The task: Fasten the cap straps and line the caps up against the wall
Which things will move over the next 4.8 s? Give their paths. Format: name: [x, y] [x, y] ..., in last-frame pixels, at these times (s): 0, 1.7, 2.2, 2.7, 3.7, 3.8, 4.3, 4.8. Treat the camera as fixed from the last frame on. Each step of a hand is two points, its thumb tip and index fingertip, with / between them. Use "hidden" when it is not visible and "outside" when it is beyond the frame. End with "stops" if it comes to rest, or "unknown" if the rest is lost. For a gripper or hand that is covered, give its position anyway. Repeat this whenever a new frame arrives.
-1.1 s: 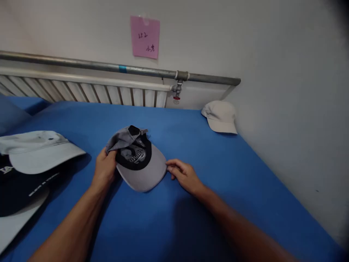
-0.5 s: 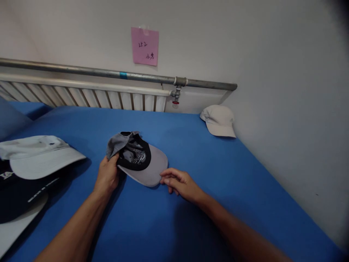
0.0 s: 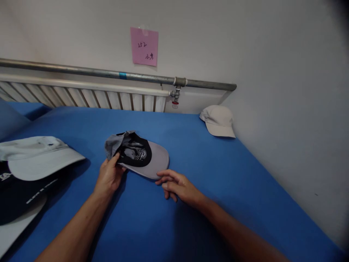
gray baseball cap: [137, 155] [145, 163] [148, 171] [145, 178] [145, 180] stops
left hand: [121, 153]/[119, 151] [95, 147]/[97, 147] unknown
right hand: [162, 184]/[156, 174] [165, 178]/[160, 172] [178, 171]/[175, 167] [176, 175]/[173, 171] [171, 174]/[165, 168] stops

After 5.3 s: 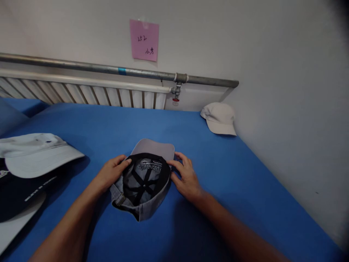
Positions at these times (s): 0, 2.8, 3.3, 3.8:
gray baseball cap: [145, 178] [189, 118] [194, 118] [194, 118]
right hand: [173, 171]/[166, 162] [200, 123]/[203, 122] [207, 126]/[208, 125] [201, 143]/[200, 141]

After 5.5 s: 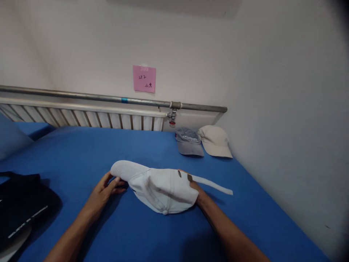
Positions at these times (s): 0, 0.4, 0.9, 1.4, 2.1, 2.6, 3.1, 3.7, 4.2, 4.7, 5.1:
white cap with brass buckle: [159, 188] [151, 189] [142, 194] [144, 196] [146, 196] [148, 199] stops
left hand: [122, 176]/[121, 170] [111, 169]/[108, 159] [130, 203]/[137, 187] [122, 205]/[125, 205] [130, 206]/[132, 208] [132, 206]/[134, 207] [131, 199]/[132, 203] [131, 197]/[131, 201] [132, 197]/[131, 200] [132, 197]/[133, 199] [133, 197]/[134, 197]

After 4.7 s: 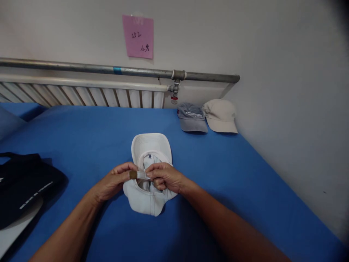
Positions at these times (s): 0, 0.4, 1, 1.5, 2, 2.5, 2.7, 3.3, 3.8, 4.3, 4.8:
left hand: [135, 172]/[137, 173] [136, 172]/[137, 172] [137, 173]/[138, 172] [138, 172]/[137, 171] [133, 182]/[133, 171] [137, 176]/[135, 173] [136, 177]/[135, 175] [135, 175]/[137, 170] stops
right hand: [147, 176]/[148, 174] [142, 176]/[141, 175] [141, 177]/[139, 177] [141, 177]/[140, 178] [142, 176]/[141, 176] [145, 174]/[143, 174] [146, 175]/[144, 174] [148, 175]/[147, 175] [146, 175]/[145, 175] stops

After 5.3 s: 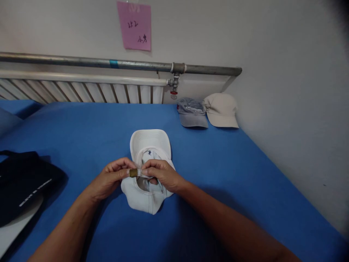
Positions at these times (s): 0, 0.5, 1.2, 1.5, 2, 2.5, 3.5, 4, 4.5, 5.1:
left hand: [133, 170]/[134, 169] [133, 169]/[133, 168] [135, 170]/[134, 169] [133, 169]/[133, 169] [132, 178]/[132, 175] [138, 179]/[140, 171] [139, 176]/[140, 169] [138, 178]/[138, 168] [140, 179]/[141, 170] [129, 180]/[137, 173]
right hand: [142, 172]/[142, 173] [141, 173]/[142, 174] [140, 177]/[140, 178] [139, 176]/[140, 178] [140, 178]/[141, 178] [141, 175]/[142, 177] [142, 176]/[145, 169] [144, 177]/[144, 167] [142, 178]/[144, 168] [151, 178]/[148, 167]

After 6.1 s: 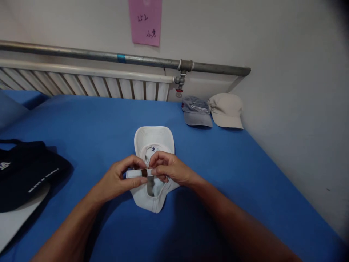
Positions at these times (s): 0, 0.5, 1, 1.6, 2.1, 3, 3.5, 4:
left hand: [145, 179]/[144, 169] [147, 175]/[148, 169] [131, 157]/[143, 164] [140, 178]/[145, 176] [138, 175]/[143, 174] [142, 185]/[144, 186] [143, 185]/[143, 189] [144, 178]/[144, 186]
right hand: [152, 172]/[152, 165] [151, 173]/[154, 165] [155, 170]/[154, 163] [153, 174]/[147, 168] [152, 179]/[152, 174] [148, 201]/[146, 192] [145, 198]/[150, 194] [146, 189]/[153, 189]

